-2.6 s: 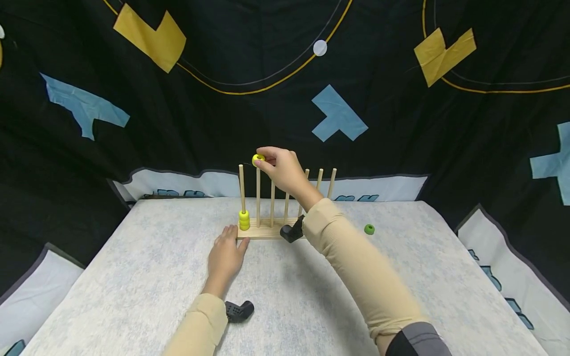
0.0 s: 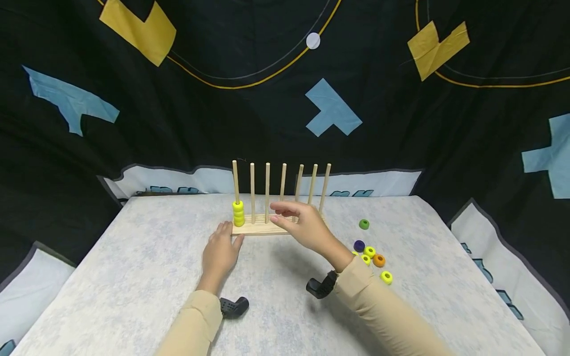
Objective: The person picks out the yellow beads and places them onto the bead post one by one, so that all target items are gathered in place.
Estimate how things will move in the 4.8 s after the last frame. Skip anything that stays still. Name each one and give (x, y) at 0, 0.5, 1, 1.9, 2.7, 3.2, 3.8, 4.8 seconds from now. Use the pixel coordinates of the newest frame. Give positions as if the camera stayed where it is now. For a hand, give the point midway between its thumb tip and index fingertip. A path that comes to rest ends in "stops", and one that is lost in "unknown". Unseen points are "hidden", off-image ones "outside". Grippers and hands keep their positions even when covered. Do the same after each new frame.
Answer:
yellow bead: (370, 252) hidden hidden (367, 251) (370, 248) (354, 236) (313, 230) (284, 185)
right hand: (265, 212) (306, 213) (337, 223) (357, 248) (357, 245) (343, 234) (302, 228) (274, 185)

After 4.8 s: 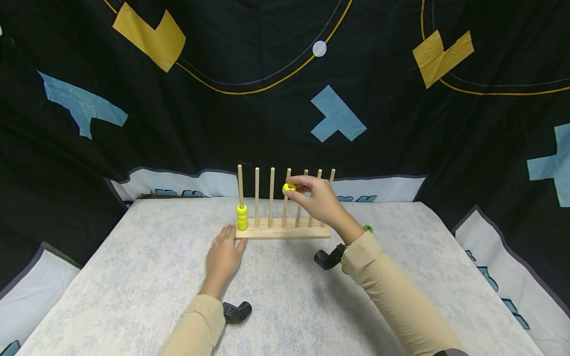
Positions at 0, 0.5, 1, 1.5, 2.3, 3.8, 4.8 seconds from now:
yellow bead: (289, 189) (284, 174) (279, 166) (271, 163) (250, 160) (242, 202) (242, 202)
right hand: (279, 189) (275, 173) (270, 166) (261, 161) (241, 159) (238, 166) (259, 209)

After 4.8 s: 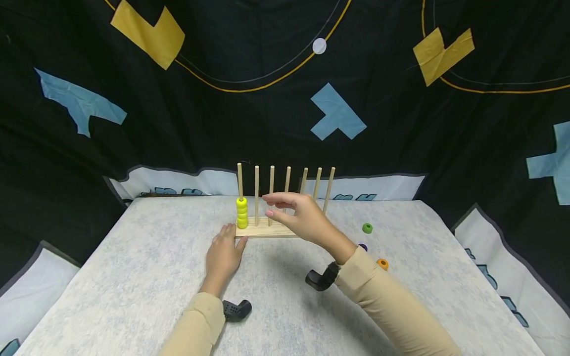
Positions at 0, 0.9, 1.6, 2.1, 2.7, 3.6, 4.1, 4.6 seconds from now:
yellow bead: hidden (356, 261) (356, 261) (356, 261) (356, 261) (353, 248) (324, 234) (291, 225)
right hand: (258, 207) (323, 208) (348, 225) (348, 245) (345, 255) (341, 247) (313, 233) (281, 225)

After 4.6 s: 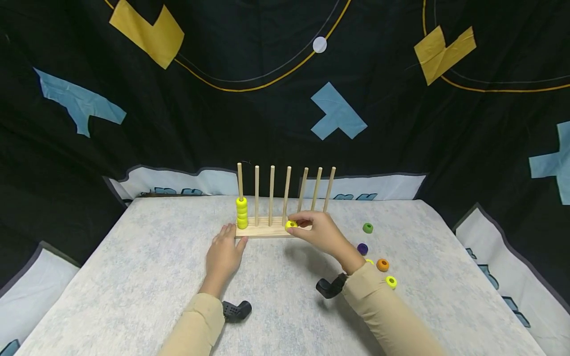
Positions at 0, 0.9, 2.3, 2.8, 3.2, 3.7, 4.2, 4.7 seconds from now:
yellow bead: (291, 225) (274, 187) (241, 158) (239, 162) (241, 195) stops
right hand: (281, 225) (265, 185) (231, 158) (229, 161) (230, 157) (237, 173) (250, 200) (268, 224)

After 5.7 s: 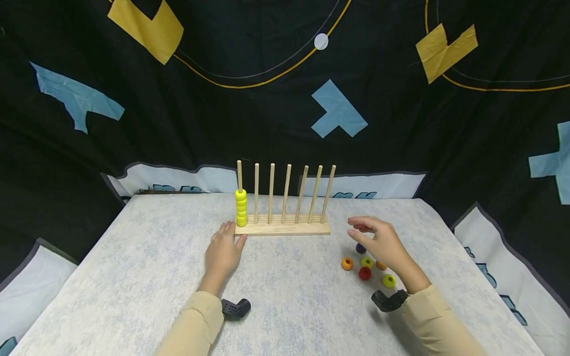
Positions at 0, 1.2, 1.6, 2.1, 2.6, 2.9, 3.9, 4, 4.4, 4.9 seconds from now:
yellow bead: (367, 262) (367, 262) (367, 261) (360, 248) (328, 239) (306, 234) (277, 174) (276, 168) (265, 155) (246, 153)
right hand: (340, 226) (357, 258) (357, 261) (347, 248) (317, 236) (295, 234) (267, 175) (266, 169) (255, 156) (237, 153)

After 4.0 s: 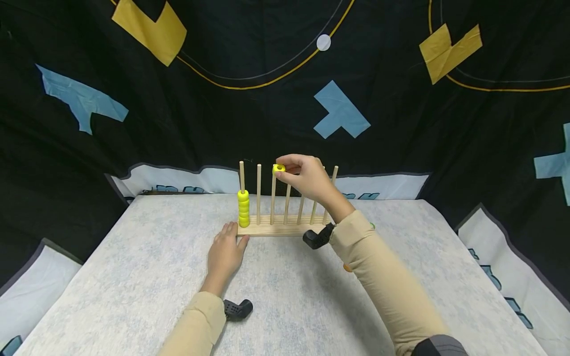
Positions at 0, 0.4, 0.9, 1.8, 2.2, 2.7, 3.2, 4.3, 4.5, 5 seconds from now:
yellow bead: (279, 169) (267, 156) (248, 154) (241, 160) (242, 187) stops
right hand: (269, 170) (258, 157) (240, 153) (233, 160) (236, 158) (245, 172) (259, 204) (328, 236) (346, 241) (378, 256)

